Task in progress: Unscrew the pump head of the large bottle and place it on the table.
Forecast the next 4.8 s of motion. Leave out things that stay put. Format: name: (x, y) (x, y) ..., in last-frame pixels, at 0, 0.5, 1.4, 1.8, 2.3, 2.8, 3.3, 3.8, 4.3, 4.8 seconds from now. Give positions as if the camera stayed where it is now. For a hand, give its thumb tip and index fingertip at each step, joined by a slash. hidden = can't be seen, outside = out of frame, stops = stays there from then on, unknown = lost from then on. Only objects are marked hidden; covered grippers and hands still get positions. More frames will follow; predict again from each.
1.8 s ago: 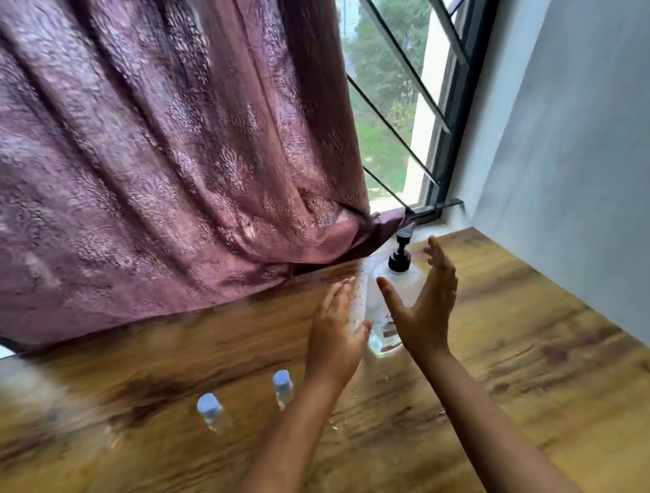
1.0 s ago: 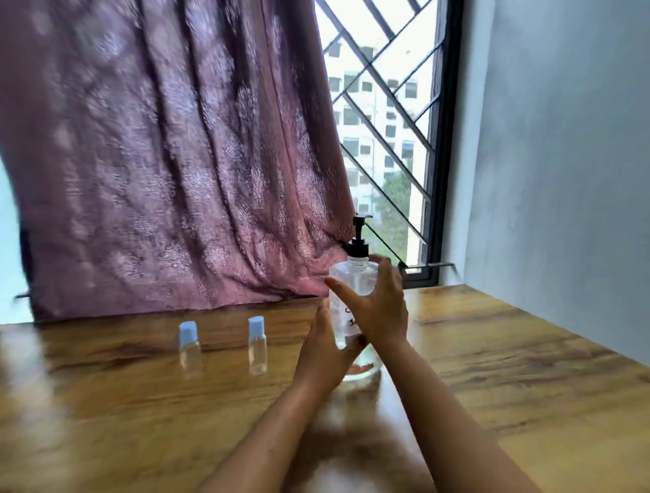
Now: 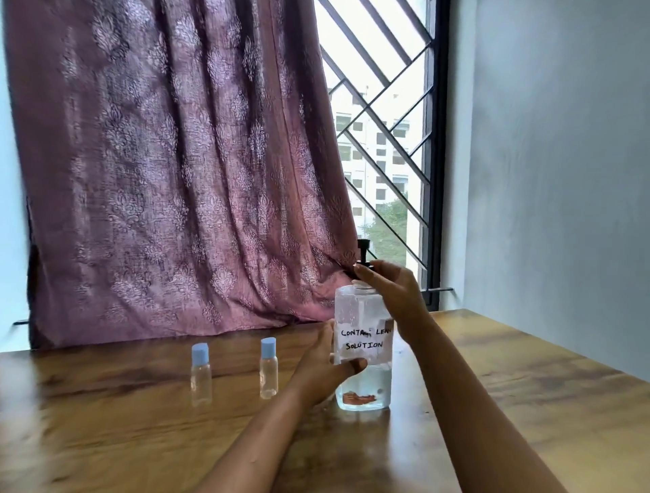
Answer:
black pump head with tube: (364, 260) (366, 260) (359, 261) (358, 261) (361, 257) (361, 254) (367, 245) (394, 160) (467, 141) (419, 331)
left hand: (365, 360)/(348, 320) (371, 365)/(354, 320) (369, 364)/(347, 315) (366, 364)/(346, 317) (365, 363)/(343, 316) (365, 363)/(346, 318) (365, 358)/(346, 318) (364, 361)/(323, 315) (362, 359)/(322, 314) (336, 355)/(319, 319)
right hand: (356, 270)/(355, 273) (350, 270)/(363, 263) (362, 268)/(363, 254) (365, 269)/(358, 261) (362, 269)/(364, 260) (364, 262)/(362, 252) (357, 252)/(363, 240) (384, 176)/(387, 158) (446, 157)/(475, 119) (415, 347)/(406, 324)

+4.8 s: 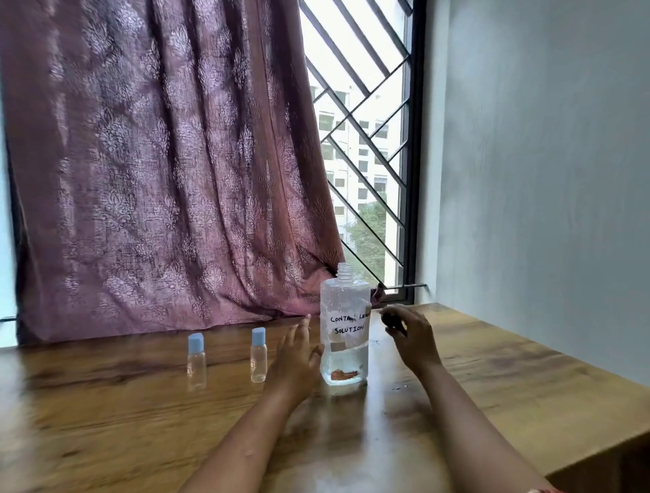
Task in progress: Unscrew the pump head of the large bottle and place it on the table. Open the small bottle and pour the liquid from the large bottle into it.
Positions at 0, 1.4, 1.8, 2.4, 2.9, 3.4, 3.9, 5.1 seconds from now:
black pump head with tube: (393, 320) (386, 360) stops
left hand: (321, 342)/(305, 311) (267, 364)/(261, 354) (265, 371)/(257, 359) (264, 371)/(264, 356) (268, 370)/(266, 360) (266, 370)/(264, 362) (264, 371)/(262, 363) (262, 372)/(261, 357)
right hand: (390, 335)/(382, 314) (254, 330)/(255, 327) (251, 344)/(245, 338) (258, 346)/(248, 329) (258, 345)/(254, 332) (257, 348)/(245, 335) (257, 345)/(242, 328) (246, 346)/(253, 330)

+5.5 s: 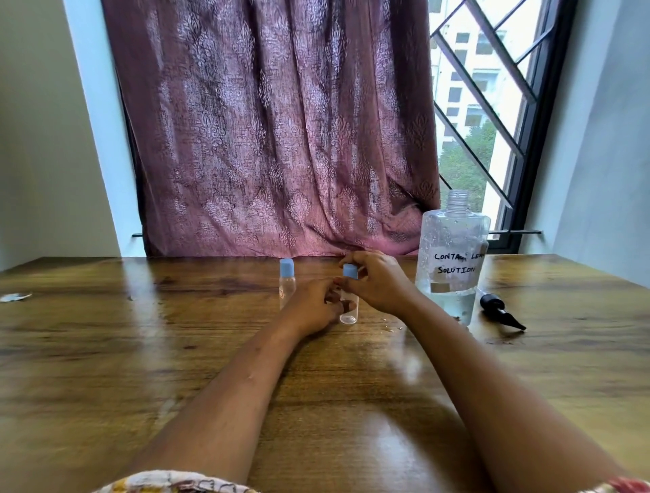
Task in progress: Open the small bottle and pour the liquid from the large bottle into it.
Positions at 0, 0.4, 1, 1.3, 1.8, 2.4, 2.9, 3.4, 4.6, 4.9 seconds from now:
large clear labelled bottle: (450, 263) (450, 263) (450, 263) (450, 263) (450, 263) (439, 253) (435, 270) (426, 277) (420, 268) (421, 267)
small blue cap: (349, 271) (364, 249) (363, 289) (366, 299) stops
left hand: (349, 303)/(350, 289) (357, 305)/(349, 288) (355, 306)/(336, 295) (356, 307)/(339, 296) (365, 307)/(350, 294) (366, 304)/(351, 296) (358, 303)/(346, 291) (352, 301)/(346, 282) (349, 298)/(347, 279) (349, 298)/(347, 275)
right hand: (337, 278)/(340, 262) (349, 255)/(354, 245) (356, 281)/(369, 283) (361, 304)/(368, 290) (431, 204)/(443, 173) (398, 235)/(435, 195) (386, 271)/(382, 229) (374, 294)/(366, 248) (382, 289)/(355, 251) (386, 288)/(355, 252)

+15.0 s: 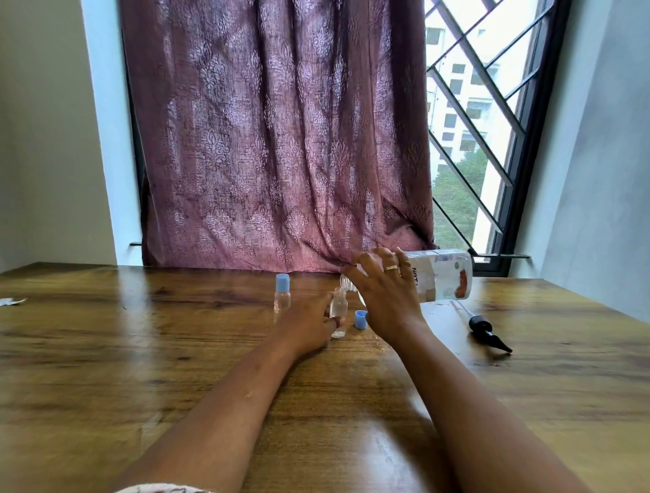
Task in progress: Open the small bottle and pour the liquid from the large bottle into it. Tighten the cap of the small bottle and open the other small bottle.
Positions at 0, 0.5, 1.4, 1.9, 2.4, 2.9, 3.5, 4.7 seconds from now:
small blue cap: (361, 319) (361, 319) (361, 319) (361, 319) (361, 319) (363, 322) (348, 281) (341, 290)
right hand: (373, 301)/(342, 263) (376, 302)/(343, 265) (396, 243)/(447, 202) (403, 250)/(423, 210) (373, 298)/(360, 293) (365, 318)/(355, 315) (339, 287)/(345, 274) (361, 267)/(349, 275)

